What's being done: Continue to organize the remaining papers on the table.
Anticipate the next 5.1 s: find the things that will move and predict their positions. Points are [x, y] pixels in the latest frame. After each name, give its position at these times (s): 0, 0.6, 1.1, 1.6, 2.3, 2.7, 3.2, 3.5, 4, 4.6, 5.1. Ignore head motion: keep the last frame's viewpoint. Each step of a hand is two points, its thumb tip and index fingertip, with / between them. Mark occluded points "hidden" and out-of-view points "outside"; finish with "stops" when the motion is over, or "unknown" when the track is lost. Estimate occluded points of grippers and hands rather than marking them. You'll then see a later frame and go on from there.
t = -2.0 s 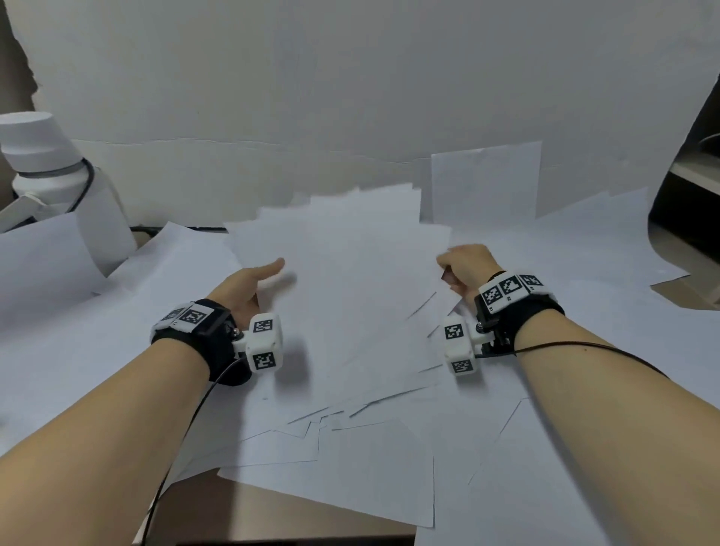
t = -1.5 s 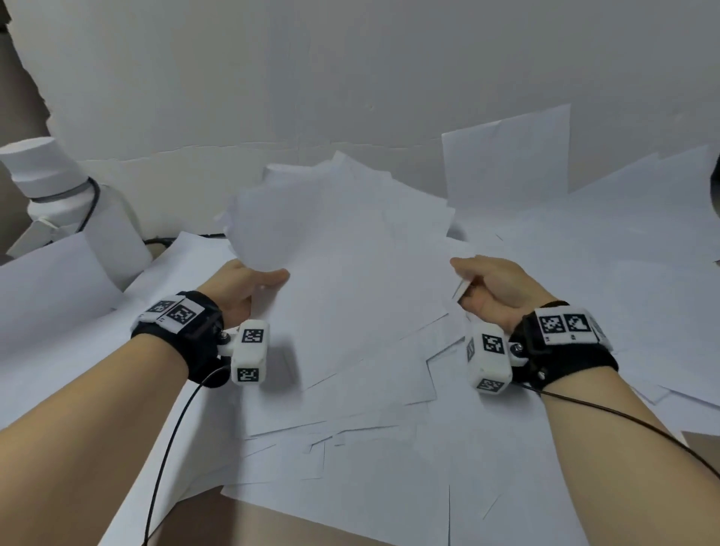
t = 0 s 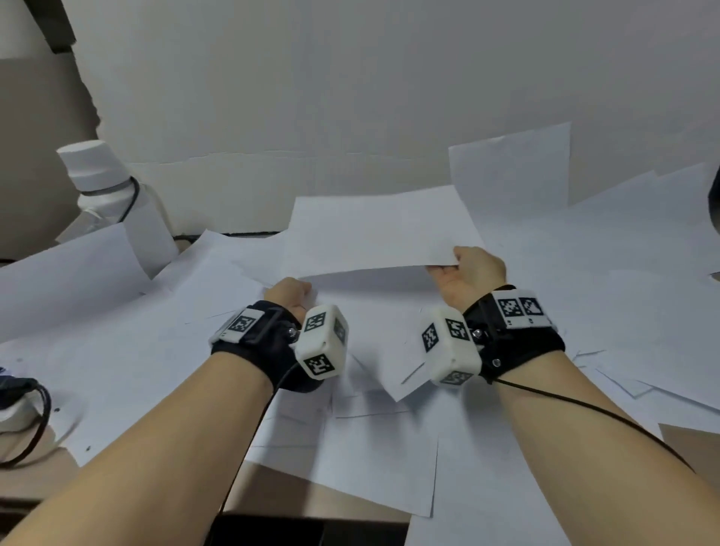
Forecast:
stack of white paper: [377, 270] [348, 272] [355, 288] [355, 302] [356, 277] [352, 290] [359, 316] [363, 315] [356, 299] [348, 272] [348, 262]
left hand: [312, 290]/[315, 298] [323, 283]/[316, 289] [309, 286]/[314, 289] [304, 293]/[296, 287] [295, 284]/[301, 269] [296, 285]/[302, 274] [307, 284]/[295, 296] [314, 292]/[300, 289] [310, 285]/[308, 272] [289, 265]/[300, 251] [297, 258]/[303, 242]
right hand: [442, 259]/[442, 241] [394, 299]/[388, 317] [427, 286]/[423, 283] [428, 287]/[440, 290] [467, 209]/[467, 213] [453, 219]/[453, 223] [426, 262]/[432, 255] [426, 272]/[434, 267] [445, 266]/[458, 265] [453, 213]/[448, 219] [435, 151]/[449, 181]

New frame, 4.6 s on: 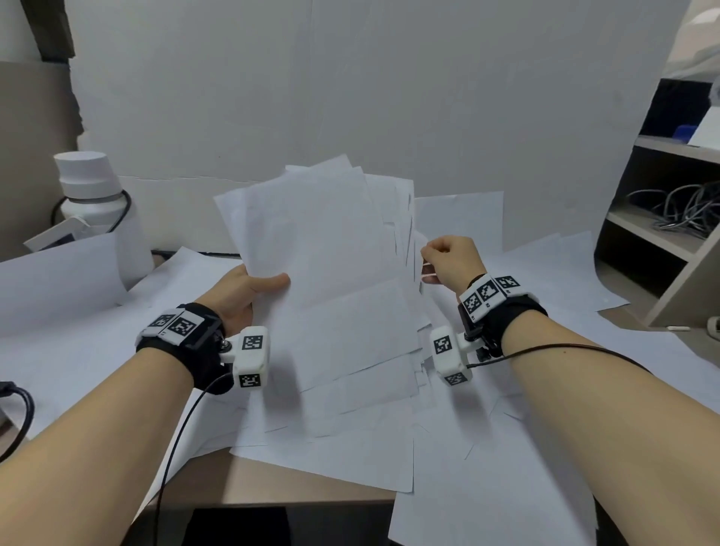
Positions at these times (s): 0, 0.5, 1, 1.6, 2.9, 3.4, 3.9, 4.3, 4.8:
stack of white paper: [338, 293] [339, 284] [345, 256] [365, 216] [358, 180] [358, 184] [364, 239] [370, 223] [365, 237]
left hand: [288, 283]/[295, 272] [297, 277]/[301, 265] [302, 241]/[299, 229] [328, 206]/[307, 184] [324, 193]/[318, 184] [318, 209]/[314, 202] [309, 243]/[304, 224] [320, 219]/[312, 211] [301, 200]/[294, 195]
right hand: [425, 251]/[422, 255] [418, 203]/[420, 226] [391, 253]/[392, 245] [406, 210]/[423, 194] [415, 213]/[442, 208] [406, 230]/[416, 223] [422, 244]/[425, 236] [423, 231]/[428, 220] [422, 228]/[423, 218]

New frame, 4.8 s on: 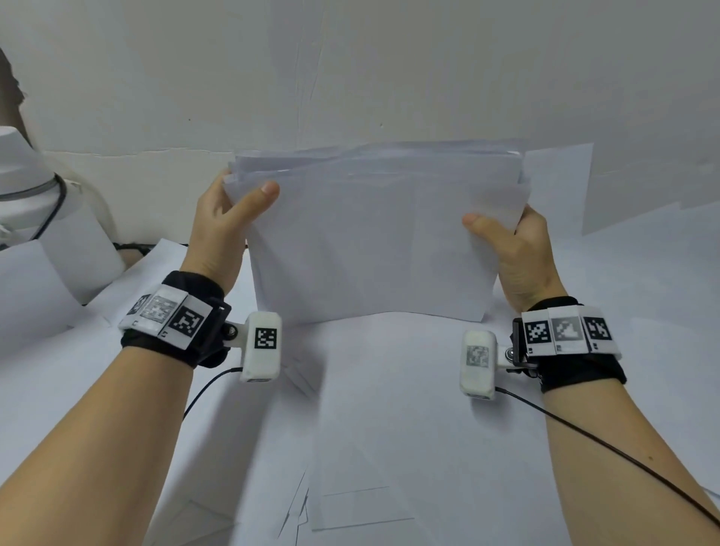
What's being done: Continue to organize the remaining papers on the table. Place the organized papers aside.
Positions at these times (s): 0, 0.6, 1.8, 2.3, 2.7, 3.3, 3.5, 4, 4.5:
stack of white paper: [377, 234] [379, 237] [379, 247] [379, 242] [381, 237] [387, 214] [433, 180] outside outside
left hand: [273, 184]/[272, 174] [292, 214]/[254, 154] [275, 200]/[275, 153] [248, 185]/[286, 194] [282, 248]/[286, 229] [289, 236]/[285, 219] [304, 220]/[270, 204] [562, 279]/[519, 218] outside
right hand: [467, 217]/[469, 199] [473, 218]/[523, 122] [469, 235]/[464, 218] [468, 243]/[468, 222] [468, 253]/[466, 237] [481, 244]/[474, 234] [532, 230]/[539, 220] outside outside

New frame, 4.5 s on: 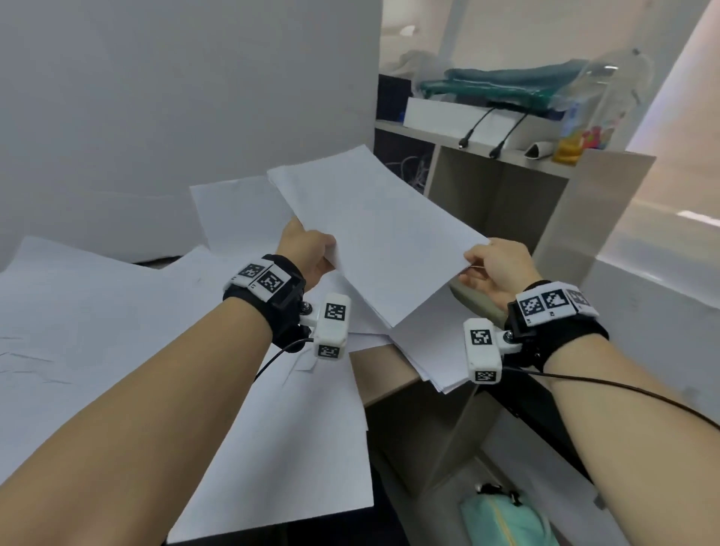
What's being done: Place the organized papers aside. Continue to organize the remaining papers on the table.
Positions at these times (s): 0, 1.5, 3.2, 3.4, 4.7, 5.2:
stack of white paper: [377, 231] [434, 303] [453, 308] stops
bunch of loose white sheets: hidden hidden [239, 327] [245, 332] [216, 358] [244, 245]
left hand: [332, 246]/[332, 215] [284, 251]/[302, 242] [146, 332]/[154, 330] [178, 318]/[157, 310] [135, 317]/[120, 326] [57, 274]/[68, 304]
right hand: [467, 258]/[466, 249] [499, 329]/[514, 321] [329, 298]/[339, 297] [326, 297]/[339, 292] [276, 327]/[290, 329] [309, 263]/[313, 247]

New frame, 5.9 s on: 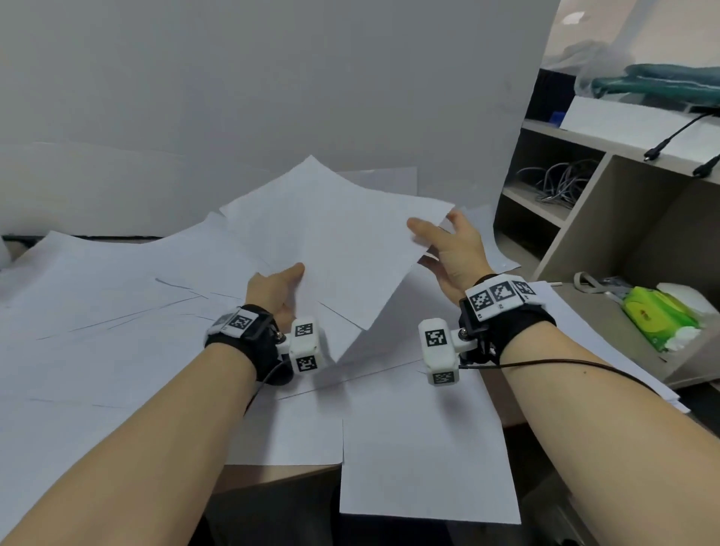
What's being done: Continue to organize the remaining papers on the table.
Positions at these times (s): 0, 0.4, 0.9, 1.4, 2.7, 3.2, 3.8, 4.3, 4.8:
bunch of loose white sheets: [332, 248] [269, 231] [260, 233] [260, 253] hidden hidden [315, 271] [318, 276] [309, 270]
bunch of loose white sheets: hidden [417, 287] [417, 287] [417, 287] hidden hidden [372, 238] hidden hidden
left hand: [309, 266]/[289, 278] [250, 264]/[244, 265] [245, 265]/[243, 270] [240, 278]/[237, 285] unknown
right hand: [409, 226]/[425, 213] [435, 307]/[450, 298] [416, 316]/[433, 320] [391, 313]/[397, 316] unknown

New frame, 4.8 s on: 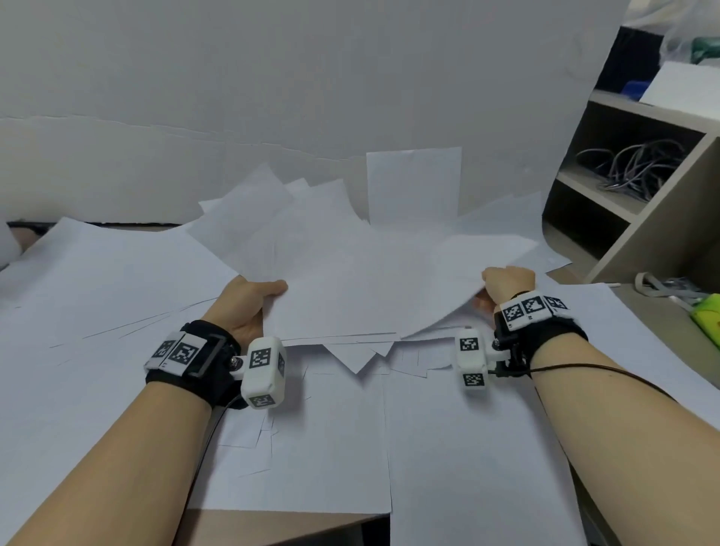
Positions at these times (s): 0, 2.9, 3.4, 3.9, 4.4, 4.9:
bunch of loose white sheets: [343, 270] [302, 261] [285, 239] [299, 237] [305, 269] [346, 260]
fanned bunch of white sheets: hidden hidden [371, 294] [427, 258] [531, 112] [388, 234]
right hand: [482, 269]/[486, 270] [387, 301]/[394, 306] [393, 285]/[402, 293] [445, 277]/[453, 278] [576, 167]/[583, 170] [412, 283]/[415, 286]

